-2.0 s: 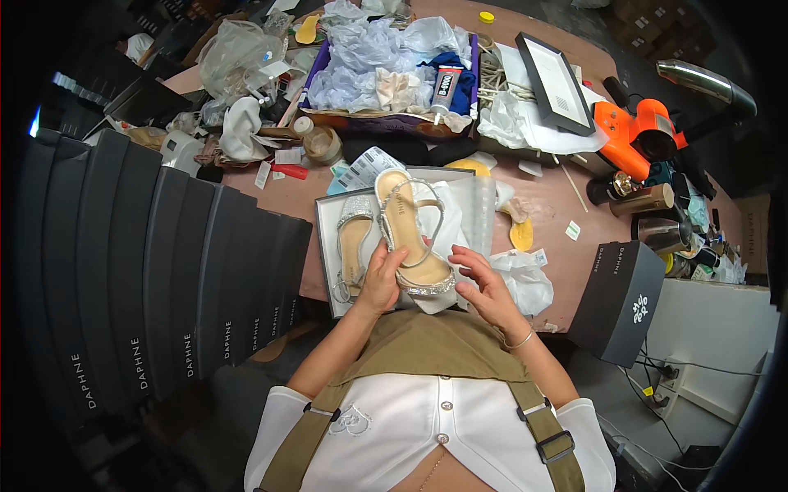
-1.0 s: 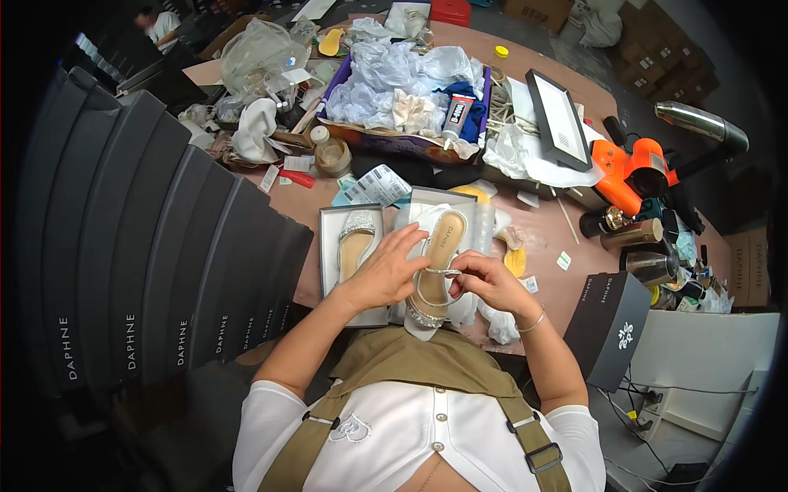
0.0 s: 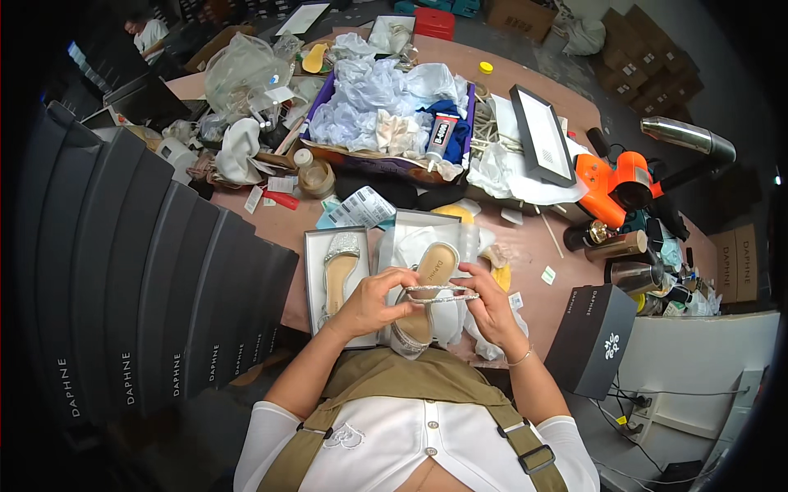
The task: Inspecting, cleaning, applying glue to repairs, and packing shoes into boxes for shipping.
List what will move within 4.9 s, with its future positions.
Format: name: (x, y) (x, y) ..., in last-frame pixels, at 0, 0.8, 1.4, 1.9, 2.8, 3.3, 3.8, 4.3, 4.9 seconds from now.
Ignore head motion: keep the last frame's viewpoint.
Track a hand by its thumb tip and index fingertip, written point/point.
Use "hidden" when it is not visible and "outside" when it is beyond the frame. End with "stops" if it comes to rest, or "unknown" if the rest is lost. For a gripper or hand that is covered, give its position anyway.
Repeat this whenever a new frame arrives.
silver rhinestone sandal: (425, 295) (435, 253) stops
white tissue paper sheet: hidden hidden (309, 70) (362, 158) (398, 276) (411, 280) (439, 283) (410, 294) (396, 299)
left hand: (414, 304)/(409, 283) (381, 113)/(375, 89) (323, 83)/(318, 84) (310, 158)/(321, 152) (381, 266)/(390, 267) (358, 255)/(364, 254) (355, 266)/(358, 261) (395, 306)/(394, 282) (320, 241)/(329, 235)
right hand: (470, 293)/(461, 280) (387, 165)/(391, 157) (400, 115)/(401, 105) (420, 153)/(409, 136) (415, 277)/(412, 284) (482, 258)/(467, 274) (510, 278)/(517, 265) (435, 293)/(422, 274) (552, 289)/(551, 282)

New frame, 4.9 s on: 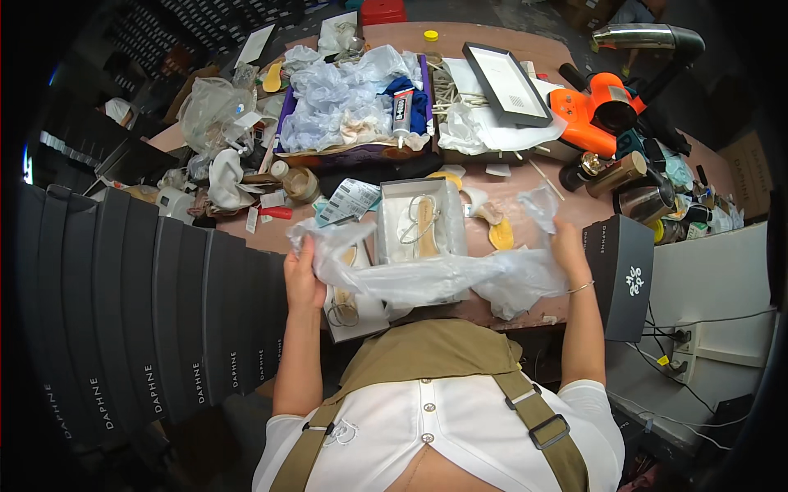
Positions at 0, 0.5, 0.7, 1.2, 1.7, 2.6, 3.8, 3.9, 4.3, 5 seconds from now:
white tissue paper sheet: (388, 276) (369, 254) (398, 195) (410, 272) (429, 268) (420, 252) (421, 340) (420, 343) (417, 340) (419, 337)
white tissue paper sheet: (539, 221) (556, 225) stops
left hand: (302, 239)/(311, 232) (307, 215)/(309, 204) (364, 225)/(361, 200) (369, 237)/(376, 219) (414, 254)/(415, 236) (381, 246)/(387, 236) (391, 356)/(386, 325) (390, 363)/(391, 347) (392, 373)/(399, 353) (391, 344)/(390, 327)
right hand: (552, 231)/(549, 225) (469, 252)/(478, 196) (409, 243)/(400, 228) (454, 284)/(426, 263) (434, 220)/(434, 214) (450, 249)/(444, 232) (462, 350)/(448, 340) (462, 356)/(455, 342) (456, 359)/(443, 333) (450, 336)/(449, 323)

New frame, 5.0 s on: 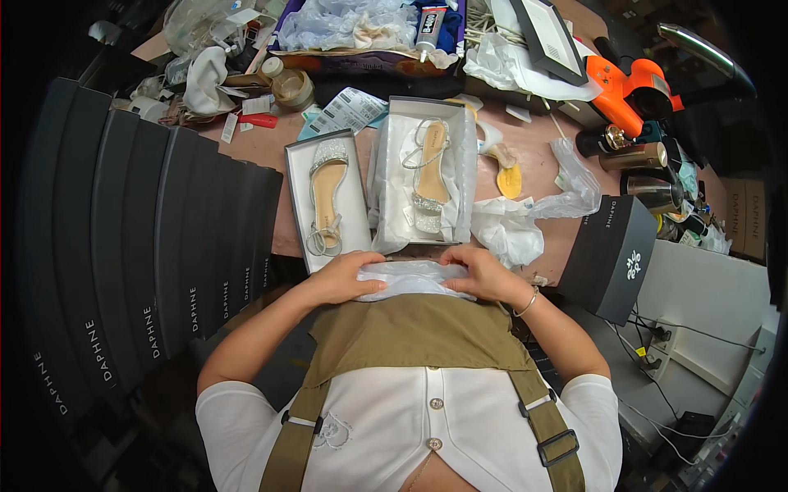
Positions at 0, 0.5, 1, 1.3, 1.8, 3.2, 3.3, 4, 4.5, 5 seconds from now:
silver rhinestone sandal: (325, 197) (325, 197) (325, 197) (325, 197) (325, 197) (378, 219) (394, 236) (400, 219) (399, 224) (403, 226)
white tissue paper sheet: (412, 278) (422, 276) (416, 255) (419, 223) (382, 215) (430, 190) (431, 209) (385, 261) (394, 267) (389, 282)
left hand: (379, 283)/(380, 263) (396, 283)/(399, 273) (404, 262)/(419, 248) (405, 230)/(411, 217) (360, 184)/(380, 170) (376, 216)/(377, 189) (400, 240)/(399, 199) (404, 200)/(412, 186) (398, 208)/(406, 194) (408, 212)/(413, 198)
right hand: (448, 282)/(448, 267) (452, 280)/(449, 269) (447, 243)/(429, 220) (429, 214)/(418, 186) (383, 235)/(387, 183) (433, 206)/(432, 177) (431, 221)/(429, 193) (401, 280)/(391, 252) (401, 302)/(397, 257) (382, 317)/(383, 268)

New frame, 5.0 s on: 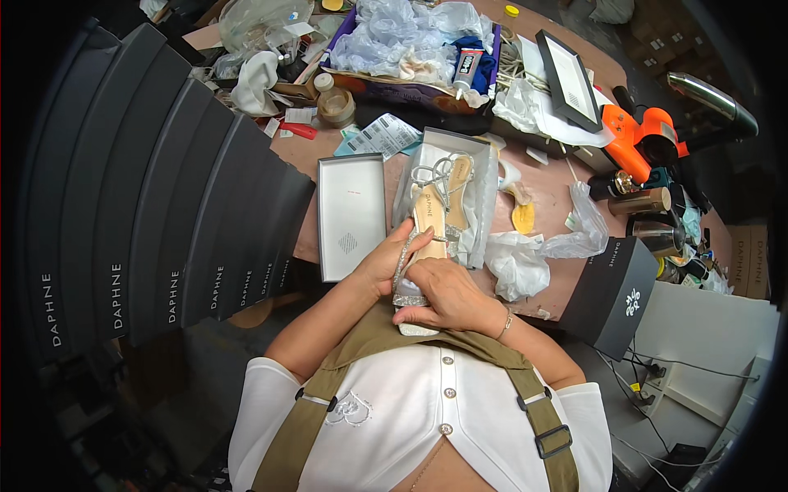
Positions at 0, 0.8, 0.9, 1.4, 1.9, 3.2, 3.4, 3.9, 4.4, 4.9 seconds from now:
silver rhinestone sandal: (425, 244) (413, 243) (390, 232) (337, 204) (335, 210) stops
white tissue paper sheet: (410, 289) (400, 283) (395, 263) (363, 247) (338, 234) stops
white tissue paper sheet: (585, 226) (585, 226) (585, 226) (571, 227) (494, 191) (442, 234) (419, 233) (441, 241) (436, 227) (438, 228)
left hand: (432, 231)/(436, 220) (413, 224)/(416, 215) (397, 213)/(399, 200) (377, 208)/(372, 188) (477, 210)/(484, 191) (437, 215)/(440, 192) (420, 203)/(430, 196) (442, 228)/(446, 203) (440, 232)/(444, 223) (427, 233)/(442, 218)
right hand: (399, 320)/(405, 277) (404, 324)/(393, 277) (425, 290)/(431, 237) (574, 226)/(584, 219) (499, 221)/(507, 195) (474, 205)/(467, 182) (463, 234)/(446, 212) (462, 241)/(453, 216) (457, 252)/(455, 199) (466, 223)/(462, 211)

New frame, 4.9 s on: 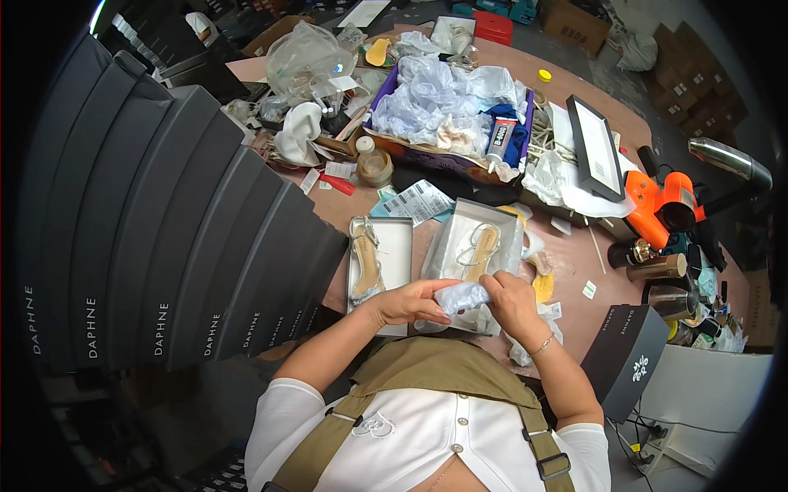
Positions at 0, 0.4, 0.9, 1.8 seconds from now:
white tissue paper sheet: (462, 298) (465, 284) (458, 276) (491, 301)
left hand: (451, 303)/(466, 290) (456, 286)/(462, 279) (439, 286)/(446, 276) (452, 306)/(455, 302)
right hand: (488, 295)/(485, 285) (495, 297)/(495, 281) (469, 292)/(472, 262) (490, 301)/(489, 295)

